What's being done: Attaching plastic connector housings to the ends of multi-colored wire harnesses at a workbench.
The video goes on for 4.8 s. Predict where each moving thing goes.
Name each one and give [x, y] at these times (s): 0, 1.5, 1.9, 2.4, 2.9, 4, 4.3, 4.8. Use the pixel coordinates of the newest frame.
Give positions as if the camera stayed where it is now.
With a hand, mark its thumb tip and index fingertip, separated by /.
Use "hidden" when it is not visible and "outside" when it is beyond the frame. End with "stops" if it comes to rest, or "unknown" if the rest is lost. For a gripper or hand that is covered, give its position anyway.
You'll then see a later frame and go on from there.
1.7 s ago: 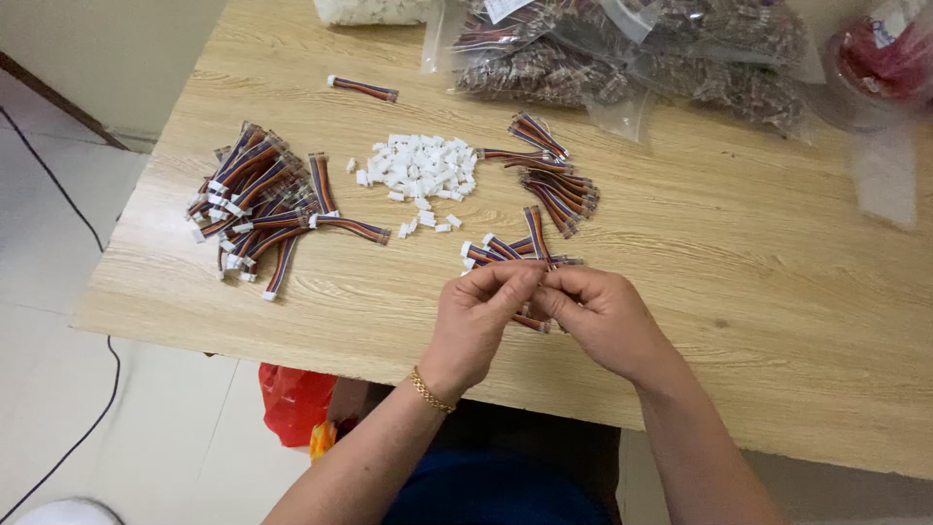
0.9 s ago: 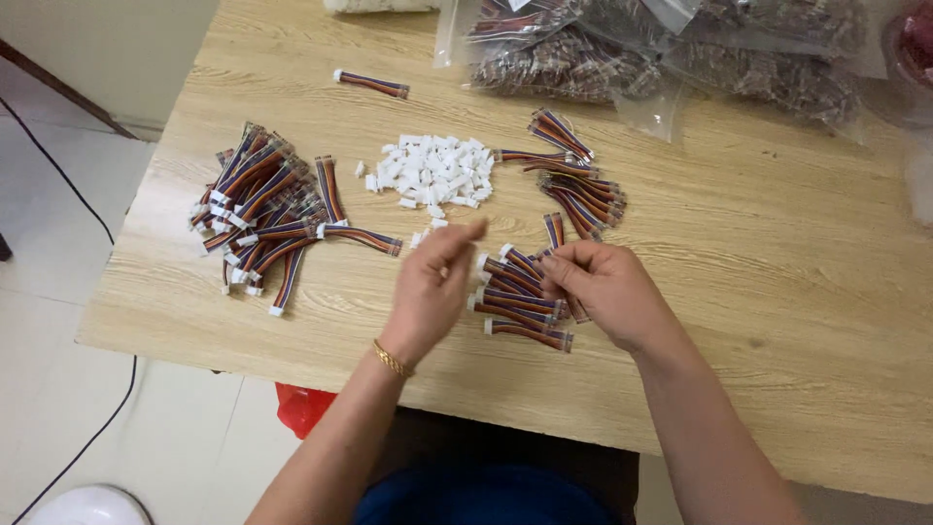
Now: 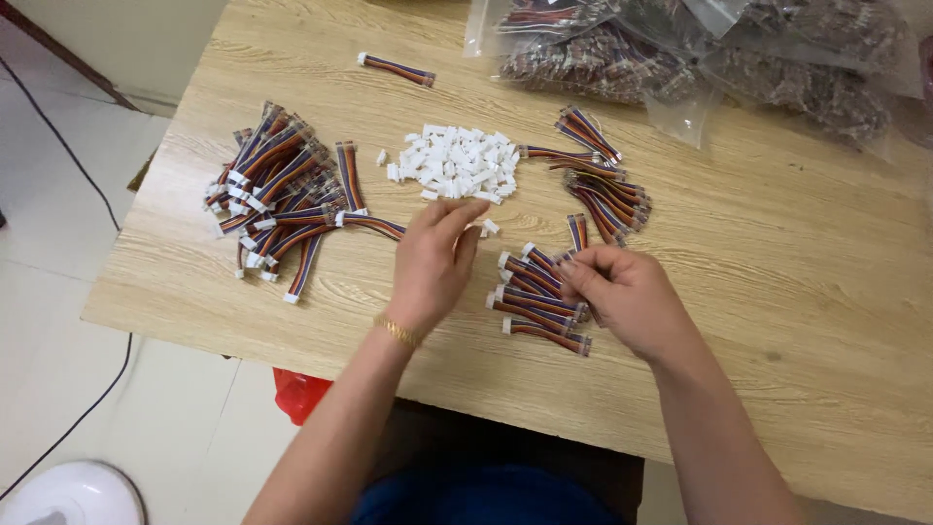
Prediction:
multi-colored wire harness: [582, 292] [566, 338] stops
white plastic connector housing: [490, 226] [535, 327] stops
left hand: [475, 229]/[487, 206] [535, 330]/[540, 307] stops
right hand: [566, 268]/[562, 276] [563, 334]/[556, 343] [567, 356]/[568, 369] [563, 360]/[564, 372] [560, 356]/[563, 367] [566, 354]/[566, 359] stops

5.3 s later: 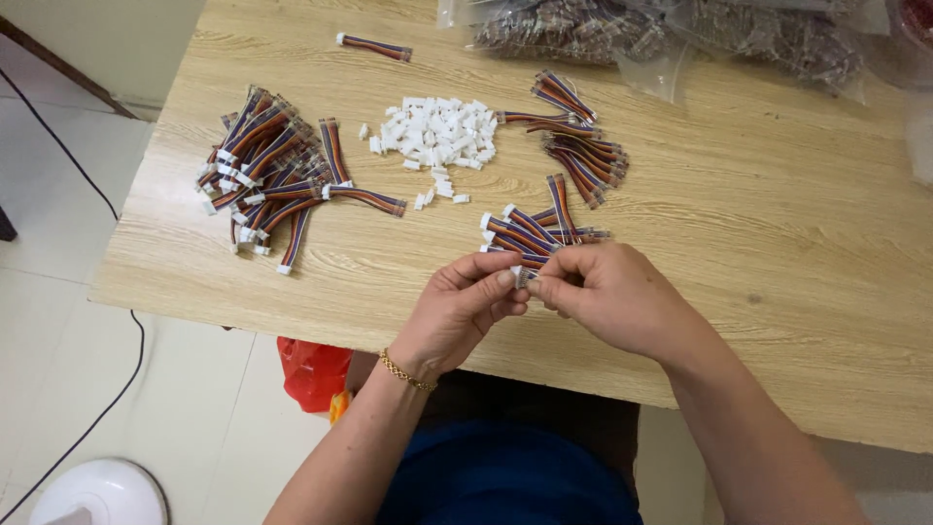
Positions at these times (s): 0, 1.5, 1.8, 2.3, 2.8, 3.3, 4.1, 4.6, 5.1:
white plastic connector housing: [518, 276] [520, 274] [522, 269] [526, 268] [525, 258] [526, 263] [520, 260] [524, 257] [528, 260]
left hand: [508, 277]/[516, 259] [514, 275]/[523, 258] [518, 271]/[526, 257] [522, 273]/[529, 255] [521, 266]/[526, 245] [522, 268]/[532, 259] [516, 264]/[529, 261] [524, 261]/[535, 256] [526, 263]/[537, 257]
right hand: [536, 287]/[543, 301] [542, 284]/[544, 290] [547, 279]/[546, 288] [544, 282]/[545, 287] [545, 274]/[538, 278] [548, 275]/[544, 278] [544, 273]/[543, 271] [558, 259]/[550, 269] [560, 265]/[553, 268]

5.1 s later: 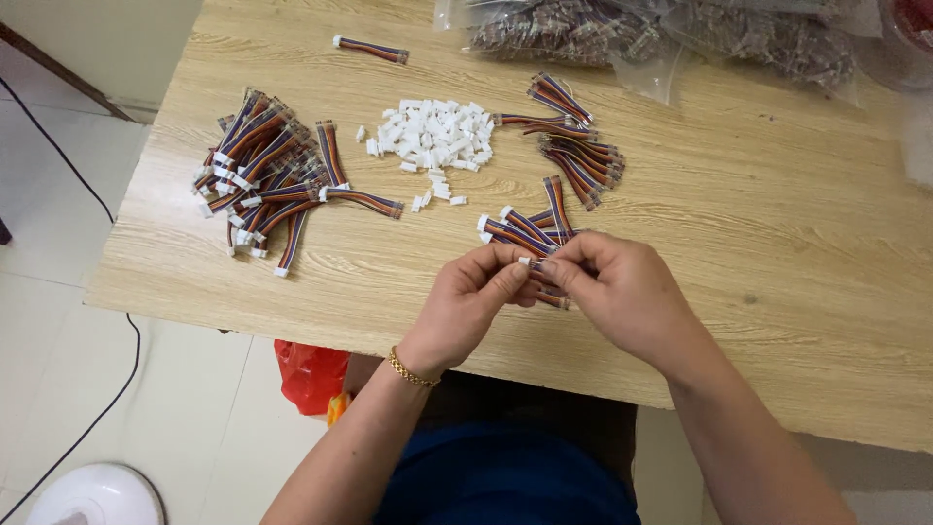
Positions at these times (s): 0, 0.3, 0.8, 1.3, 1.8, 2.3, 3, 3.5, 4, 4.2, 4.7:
multi-colored wire harness: [542, 267] [540, 267] [541, 266] [542, 267] [545, 268] [545, 268] [536, 270] [538, 276] [537, 274] [532, 266] [533, 245]
white plastic connector housing: [525, 261] [521, 262] [523, 262] [526, 265] [527, 263] [530, 263] [520, 264] [523, 270] [524, 270] [519, 261] [495, 233]
left hand: [523, 264]/[535, 258] [521, 267]/[532, 263] [520, 268]/[531, 264] [521, 269]/[533, 264] [526, 266]/[538, 261] [531, 268]/[539, 259] [519, 268]/[529, 264] [520, 273]/[529, 263] [523, 276]/[529, 261] [517, 267]/[523, 255] [499, 240]/[498, 226]
right hand: [557, 266]/[550, 270] [549, 274]/[546, 273] [545, 276]/[547, 270] [550, 267]/[550, 267] [548, 269]/[546, 273] [548, 272]/[548, 276] [543, 282]/[539, 282] [545, 283]/[551, 304] [544, 281]/[534, 286] [537, 273]/[532, 279] [571, 227]/[579, 220]

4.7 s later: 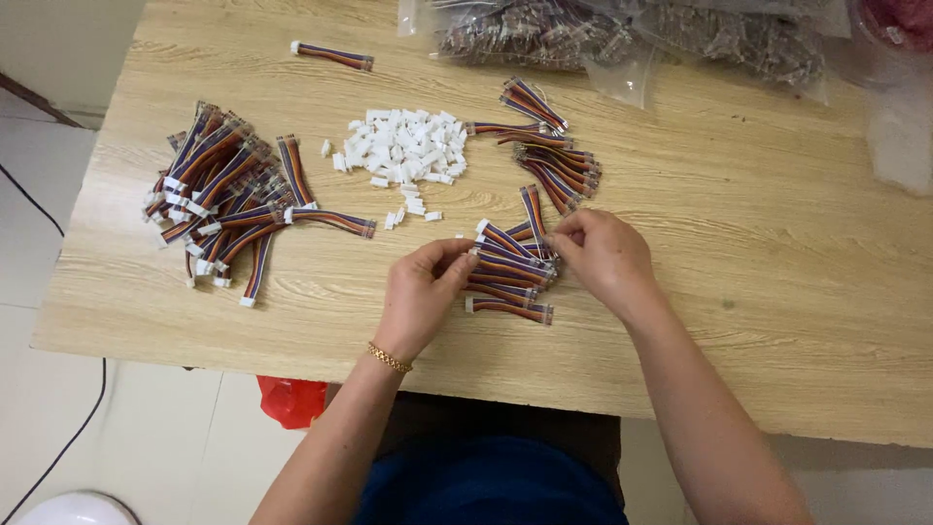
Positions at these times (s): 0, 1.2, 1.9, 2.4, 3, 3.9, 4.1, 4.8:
multi-colored wire harness: [535, 216] [556, 249] [570, 263] [561, 289] [560, 210] [541, 211] [545, 217] [539, 265]
left hand: [478, 260]/[477, 244] [568, 259]/[575, 269] [534, 291]/[542, 301] [544, 286]/[522, 293] [573, 269]/[564, 240] [548, 263]/[551, 265] [539, 275]/[542, 275] [536, 305]/[540, 301]
right hand: [551, 242]/[559, 234] [564, 220]/[559, 234] [615, 227]/[604, 244] [583, 303]/[581, 318] [566, 195]/[553, 207] [535, 250]/[529, 242] [534, 246]/[529, 247] [526, 242]/[524, 245]

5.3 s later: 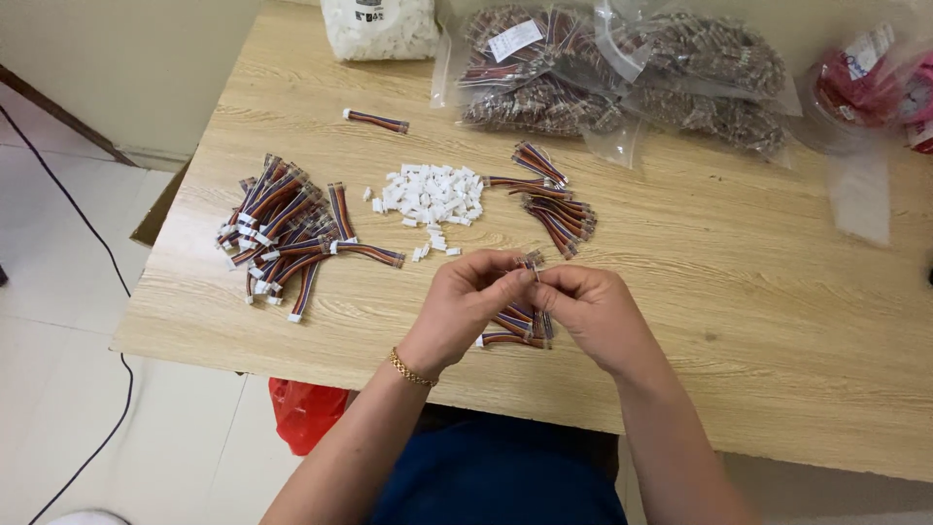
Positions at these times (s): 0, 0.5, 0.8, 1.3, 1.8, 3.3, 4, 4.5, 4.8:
multi-colored wire harness: [538, 296] [535, 298] [539, 300] [542, 302] [539, 302] [534, 317] [546, 324] [534, 304] [531, 304]
left hand: [535, 277]/[533, 263] [535, 281]/[535, 280] [534, 276]/[528, 263] [526, 267]/[533, 261] [529, 274]/[535, 269] [530, 296]/[525, 287] [541, 292]/[539, 290] [513, 275]/[517, 279] [517, 280]/[519, 283]
right hand: [522, 283]/[519, 283] [518, 293]/[517, 295] [520, 295]/[517, 292] [525, 297]/[523, 300] [529, 285]/[525, 289] [519, 301]/[516, 306] [517, 298]/[523, 309] [526, 297]/[526, 306] [529, 302]/[527, 312]

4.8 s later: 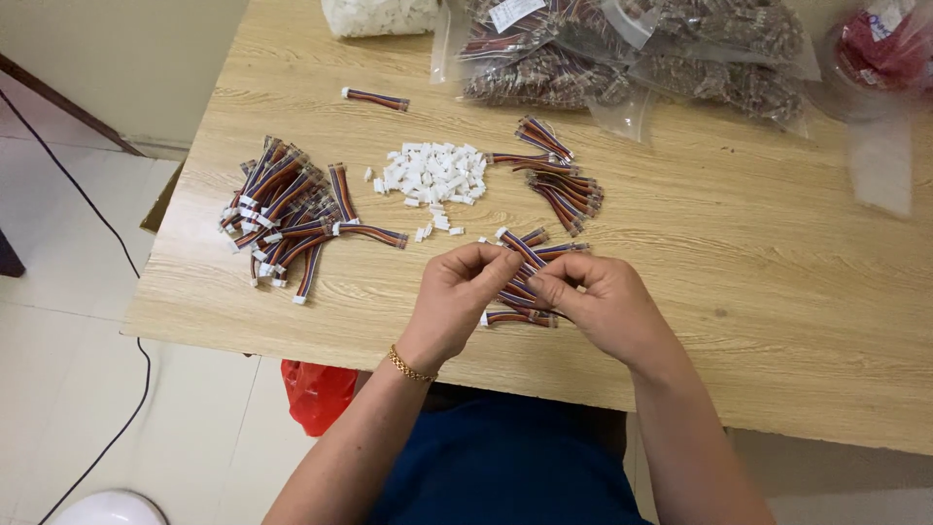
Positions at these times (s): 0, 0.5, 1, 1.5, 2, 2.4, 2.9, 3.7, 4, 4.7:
left hand: [520, 257]/[522, 260] [508, 258]/[520, 269] [521, 267]/[527, 259] [531, 268]/[535, 267] [541, 273]/[545, 273] [521, 264]/[529, 268] [519, 263]/[529, 270] [527, 269]/[529, 270] [496, 257]/[503, 262] [470, 232]/[467, 226]
right hand: [532, 279]/[530, 289] [527, 283]/[525, 290] [532, 279]/[530, 290] [538, 279]/[532, 285] [532, 283]/[528, 289] [534, 275]/[530, 282] [531, 279]/[526, 282] [526, 290]/[518, 290] [514, 276]/[508, 276] [516, 250]/[512, 258]

